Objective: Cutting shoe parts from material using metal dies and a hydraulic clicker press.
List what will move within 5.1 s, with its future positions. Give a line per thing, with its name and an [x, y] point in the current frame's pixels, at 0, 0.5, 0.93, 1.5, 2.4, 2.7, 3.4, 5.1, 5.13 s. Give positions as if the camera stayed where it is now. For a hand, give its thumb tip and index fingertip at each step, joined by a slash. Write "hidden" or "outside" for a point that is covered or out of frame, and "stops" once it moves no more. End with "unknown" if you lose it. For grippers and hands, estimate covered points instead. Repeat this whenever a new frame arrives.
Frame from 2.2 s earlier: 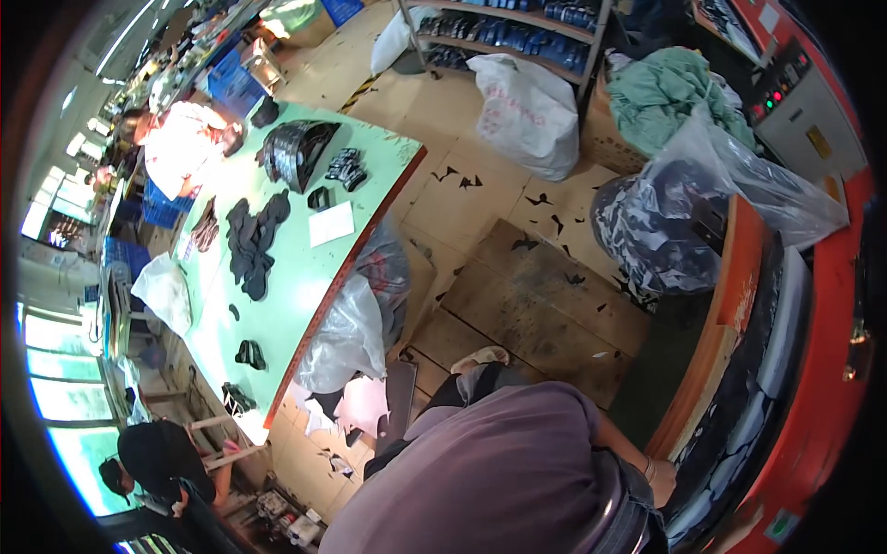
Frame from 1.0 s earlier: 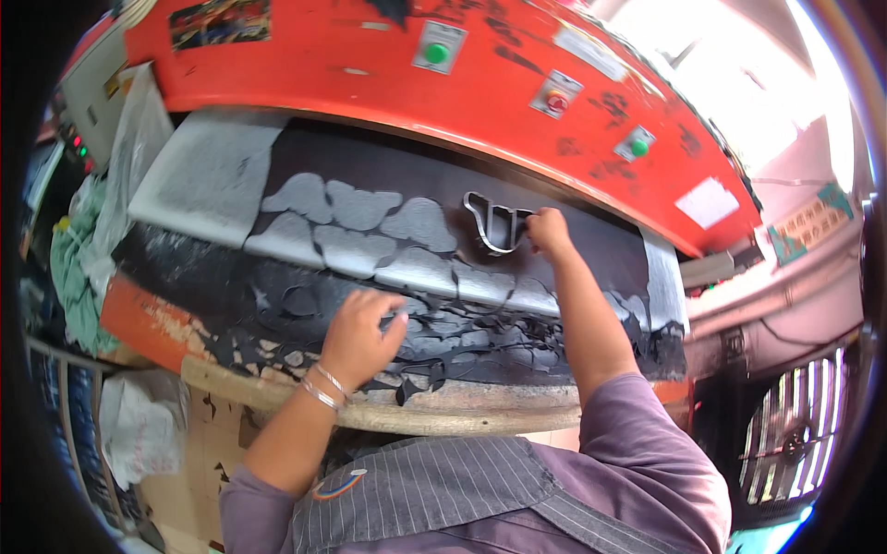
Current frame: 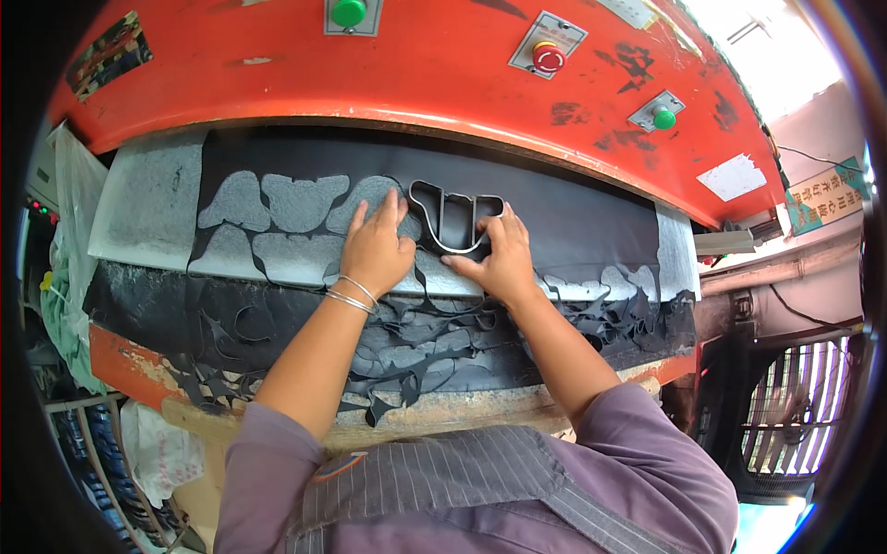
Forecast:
large winged metal cutting die: [455, 219] [486, 226] [486, 226] [486, 226] [524, 227] [544, 236] [537, 239] [498, 238] [502, 237]
sliding press table with white cutting board: [402, 312] [402, 312] [402, 312] [415, 308] [435, 307] stops
left hand: [400, 241]/[389, 189] [330, 64]/[322, 81] [400, 384]/[386, 385] [390, 406]/[382, 405] [472, 260]/[464, 212] [463, 256]/[453, 216] [463, 259]/[454, 217] [499, 326]/[489, 329] [503, 316]/[494, 319]
right hand: [447, 264]/[480, 228] [694, 126]/[721, 132] [457, 414]/[450, 366] [429, 301]/[427, 289] [529, 230]/[540, 222] [530, 266]/[539, 223] [529, 272]/[537, 224] [472, 217]/[466, 216] [478, 212]/[472, 208]

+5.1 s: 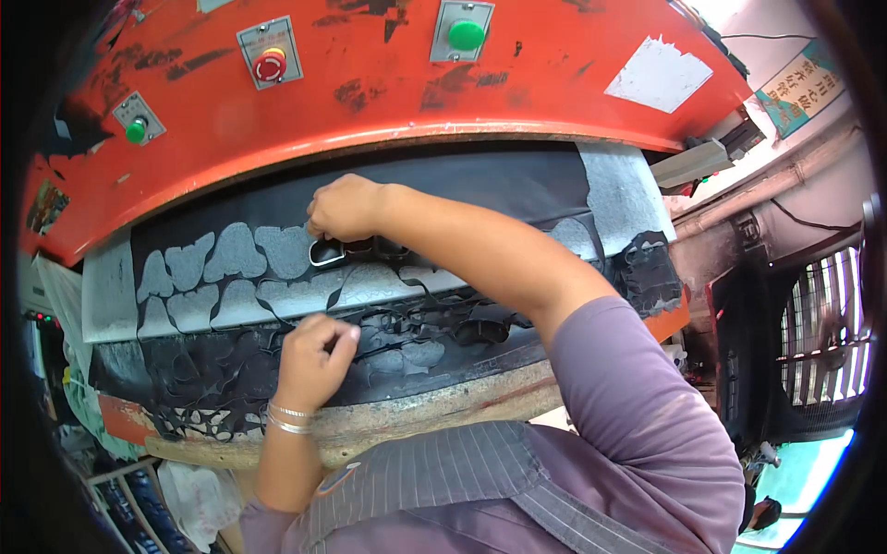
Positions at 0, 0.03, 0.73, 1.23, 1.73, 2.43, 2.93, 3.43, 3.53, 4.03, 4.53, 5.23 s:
large winged metal cutting die: [349, 248] [350, 246] [431, 209] [429, 214] [431, 238] [431, 238] [424, 230] [480, 200] [487, 199] [487, 210] [503, 220] [503, 220]
sliding press table with white cutting board: [388, 325] [388, 325] [388, 325] [388, 325] [388, 325] [404, 340] [423, 325] [423, 325] [423, 325] [423, 325] [423, 325] [381, 351]
left hand: [355, 340]/[350, 344] [355, 328]/[351, 333] [390, 245]/[357, 205] [384, 245]/[357, 205] [120, 206]/[137, 220] [440, 442]/[432, 439] [419, 327]/[415, 326] [456, 246]/[433, 207] [459, 243]/[434, 207] [451, 248]/[434, 216] [153, 216]/[123, 206] [217, 379]/[168, 380]
right hand: [332, 234]/[331, 233] [334, 227]/[331, 224] [449, 248]/[459, 201] [449, 258]/[458, 204] [489, 119]/[517, 109] [478, 444]/[468, 427] [391, 222]/[389, 222] [510, 199]/[507, 185] [521, 215]/[515, 186] [526, 241]/[519, 198] [483, 125]/[508, 95] [515, 440]/[510, 410]

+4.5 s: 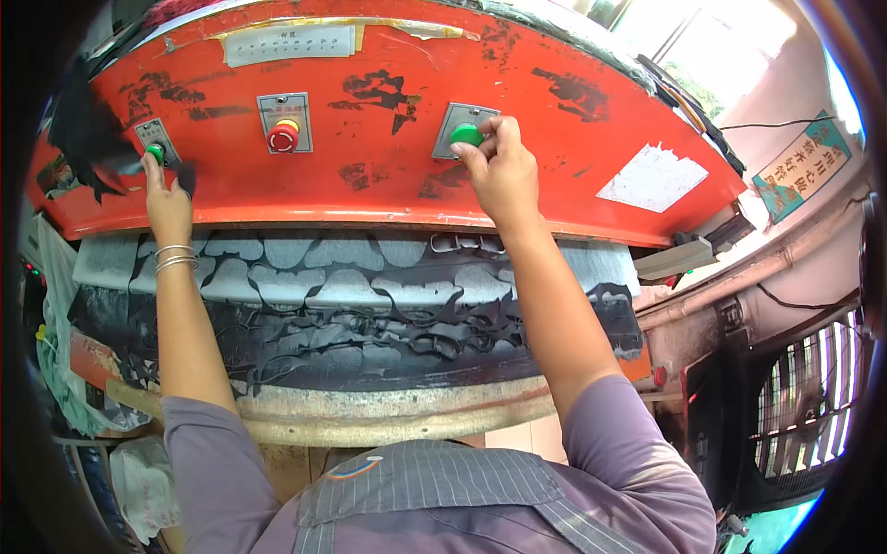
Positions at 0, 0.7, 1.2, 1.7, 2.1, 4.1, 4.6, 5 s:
large winged metal cutting die: [464, 244] [464, 244] [464, 244] [454, 293] [465, 301] [498, 252] [486, 259] [480, 256]
sliding press table with white cutting board: [360, 339] [338, 353] [331, 350] [347, 360] stops
left hand: [163, 179]/[139, 162] [183, 341]/[139, 332] [157, 370]/[139, 365] [142, 399]/[131, 399] [131, 401]/[121, 400] [135, 53]/[123, 38] [479, 289]/[449, 243] [461, 286]/[436, 238]
right hand: [451, 158]/[478, 135] [445, 452]/[443, 422] [461, 463]/[446, 441] [444, 285]/[432, 280] [457, 292]/[441, 293] [525, 261]/[537, 255] [513, 294]/[526, 262] [512, 292]/[524, 246]

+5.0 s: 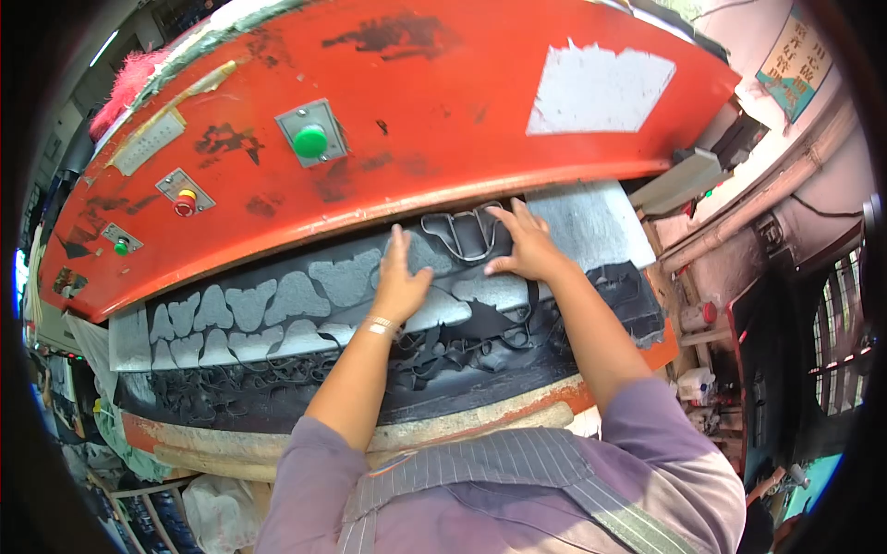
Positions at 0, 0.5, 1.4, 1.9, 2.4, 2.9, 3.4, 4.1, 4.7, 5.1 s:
large winged metal cutting die: [462, 233] hidden hidden hidden [494, 316] hidden hidden [479, 343] stops
small curved metal cutting die: hidden hidden hidden hidden hidden hidden hidden hidden [423, 241] [375, 259]
sliding press table with white cutting board: [395, 353] [395, 353] [342, 347] [327, 340] [357, 324] stops
stack of black cut shoe pieces: hidden hidden hidden hidden [475, 373] [417, 473] hidden hidden hidden hidden
left hand: [426, 271]/[395, 227] [129, 266]/[114, 269] [483, 416]/[469, 412] [494, 389]/[479, 387] [501, 388]/[458, 354] [402, 481]/[392, 477] outside [268, 357]/[266, 349] [358, 278]/[356, 265] [363, 282]/[352, 248]
right hand: [486, 269]/[494, 217] [325, 196]/[358, 165] [534, 411]/[526, 386] [530, 213]/[536, 167] [518, 346]/[513, 334] [458, 412]/[453, 379] [486, 351]/[487, 318] [366, 340]/[360, 343] [419, 254]/[421, 226] [383, 263]/[380, 240]

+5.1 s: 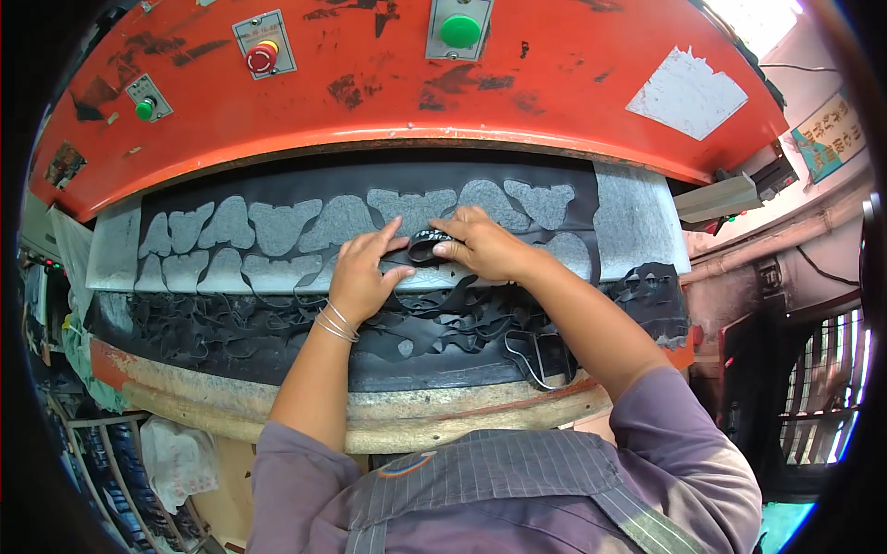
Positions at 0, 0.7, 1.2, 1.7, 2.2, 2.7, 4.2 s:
small curved metal cutting die: [431, 247] [444, 244] [443, 249] [435, 241] [428, 233] [420, 224] [579, 201]
sliding press table with white cutting board: [388, 312] [388, 312] [388, 312] [388, 312] [390, 339] [431, 286] [431, 286]
left hand: [408, 272]/[402, 227] [413, 268]/[408, 240] [381, 252]/[365, 218] [107, 217]/[121, 229] [406, 428]/[402, 421] [391, 320]/[390, 302] [253, 198]/[258, 191]
right hand: [438, 252]/[433, 223] [466, 262]/[462, 227] [469, 266]/[468, 220] [469, 190]/[507, 159] [441, 433]/[441, 412] [439, 253]/[440, 227] [568, 218]/[596, 173]

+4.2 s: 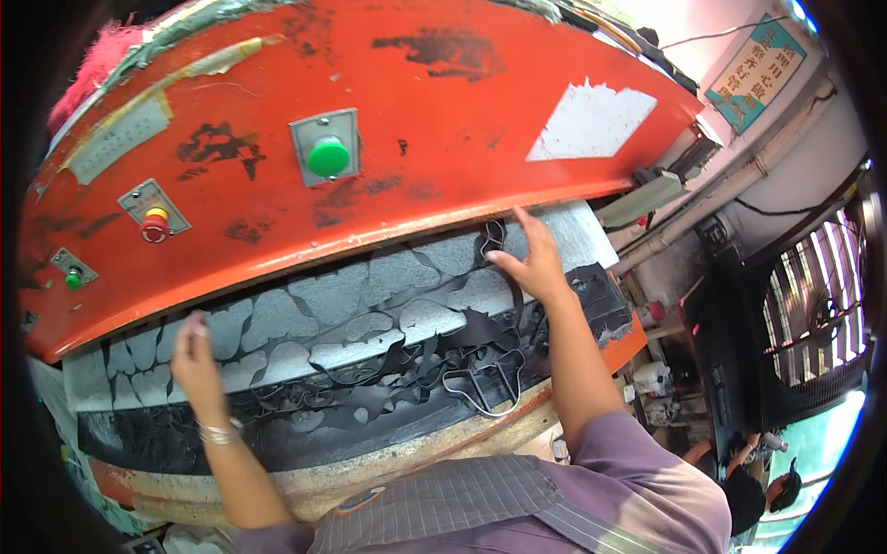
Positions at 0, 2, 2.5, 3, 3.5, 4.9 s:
small curved metal cutting die: [492, 241] [533, 248] [515, 261] [459, 273] [473, 293] [501, 297]
black leather sheet with cutouts: [340, 353] [342, 329] [341, 314] [329, 328] [333, 344] [351, 346]
left hand: [198, 330]/[201, 319] [446, 332]/[441, 323] [450, 295]/[438, 288] [435, 281]/[429, 256] [404, 317]/[394, 313] [431, 316]/[434, 299]
right hand: [484, 263]/[501, 211] [529, 251]/[539, 225] [522, 275]/[533, 250] [477, 287]/[476, 254] [487, 309]/[485, 278] [498, 301]/[508, 260]

